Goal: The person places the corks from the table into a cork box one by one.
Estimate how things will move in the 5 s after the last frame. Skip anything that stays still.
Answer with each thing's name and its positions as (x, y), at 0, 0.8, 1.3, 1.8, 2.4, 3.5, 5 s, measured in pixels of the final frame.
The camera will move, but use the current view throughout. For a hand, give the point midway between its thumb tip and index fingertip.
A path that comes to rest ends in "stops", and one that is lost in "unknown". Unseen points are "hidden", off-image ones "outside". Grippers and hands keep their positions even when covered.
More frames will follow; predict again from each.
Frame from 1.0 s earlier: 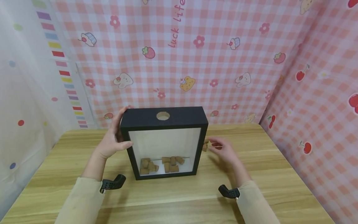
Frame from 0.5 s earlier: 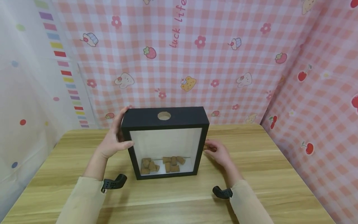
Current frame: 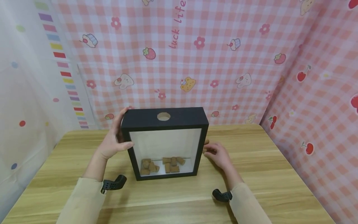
brown cork: (205, 150) (210, 154) (217, 133) (213, 105) (175, 111) (148, 168) (148, 168)
right hand: (202, 148) (209, 152) (217, 131) (212, 106) (174, 110) (187, 104) (206, 139)

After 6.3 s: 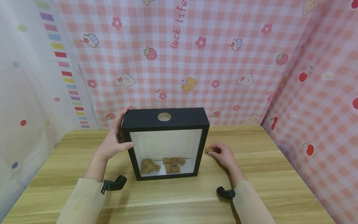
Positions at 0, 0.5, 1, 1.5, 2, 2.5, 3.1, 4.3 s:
brown cork: (208, 150) (218, 149) (227, 118) (208, 106) (175, 111) (165, 116) (163, 168) (163, 168)
left hand: (133, 125) (133, 125) (133, 125) (133, 125) (133, 125) (133, 125) (134, 129) (137, 144)
right hand: (207, 149) (216, 147) (227, 118) (209, 106) (175, 109) (165, 111) (191, 112) (218, 130)

